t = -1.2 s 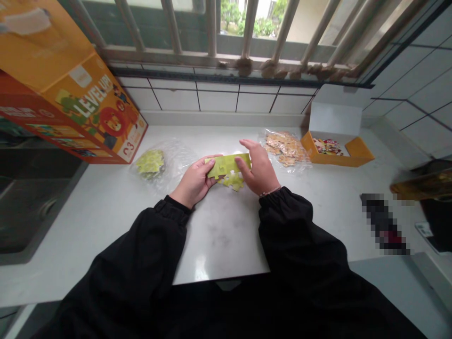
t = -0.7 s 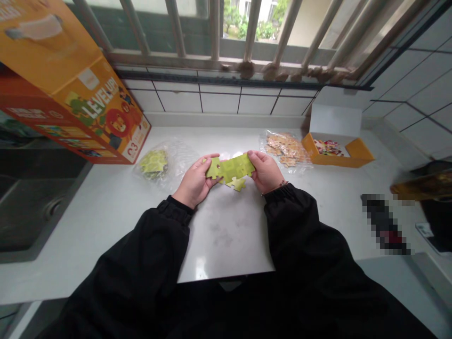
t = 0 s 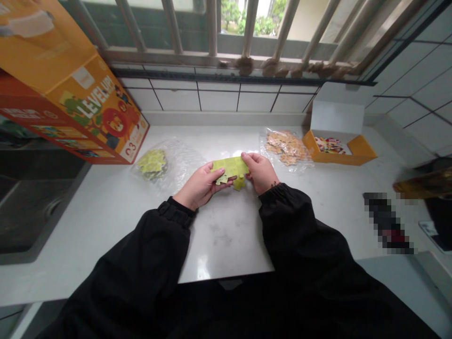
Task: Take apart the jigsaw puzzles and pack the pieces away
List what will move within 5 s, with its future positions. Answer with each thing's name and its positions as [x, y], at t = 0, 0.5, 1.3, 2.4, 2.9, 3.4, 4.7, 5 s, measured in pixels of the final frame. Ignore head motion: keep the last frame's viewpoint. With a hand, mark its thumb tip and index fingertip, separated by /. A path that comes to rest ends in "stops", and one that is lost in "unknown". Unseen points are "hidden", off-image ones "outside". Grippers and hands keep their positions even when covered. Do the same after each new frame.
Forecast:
bunch of green jigsaw pieces: [228, 169] [225, 170] [226, 169] [224, 171] [212, 165] [203, 161] [213, 168] [216, 167]
left hand: [229, 171]/[228, 165] [225, 164]/[223, 163] [225, 164]/[225, 162] [220, 159]/[229, 166] [210, 158]/[210, 152] [203, 157]/[202, 150] [208, 156]/[211, 159] [211, 160]/[212, 160]
right hand: [240, 152]/[242, 162] [235, 156]/[239, 165] [236, 155]/[238, 164] [229, 164]/[237, 162] [221, 180]/[223, 166] [226, 179]/[224, 166] [232, 179]/[233, 167] [235, 171]/[234, 166]

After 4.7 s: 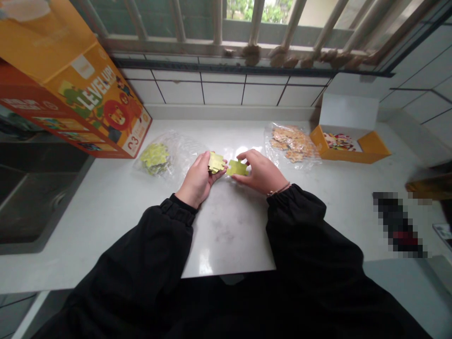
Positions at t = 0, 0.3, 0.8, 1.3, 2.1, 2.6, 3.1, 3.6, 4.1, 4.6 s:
bunch of green jigsaw pieces: [216, 163] [219, 163] [219, 161] [222, 163] [234, 167] [226, 198] [235, 165] hidden hidden hidden
clear plastic bag of green pieces: [164, 156] [164, 156] [164, 156] [164, 156] [164, 156] [185, 158] [220, 165] [224, 165] [226, 155] [225, 158]
single green jigsaw piece: [242, 183] [242, 183] [243, 187] [241, 159] hidden hidden hidden hidden hidden hidden
left hand: [212, 150]/[215, 154] [214, 155]/[215, 156] [220, 162]/[218, 156] [221, 166]/[220, 159] [226, 165]/[218, 140] [209, 163]/[209, 162] [243, 191]/[251, 178] [240, 184]/[243, 182] [221, 174]/[221, 161] [228, 177]/[229, 179]
right hand: [236, 175]/[237, 163] [239, 167]/[238, 162] [246, 196]/[243, 180] [242, 156]/[247, 155] [229, 165]/[232, 163] [221, 197]/[210, 187] [233, 161]/[230, 155] [232, 169]/[238, 155] [235, 170]/[230, 169] [240, 162]/[237, 155]

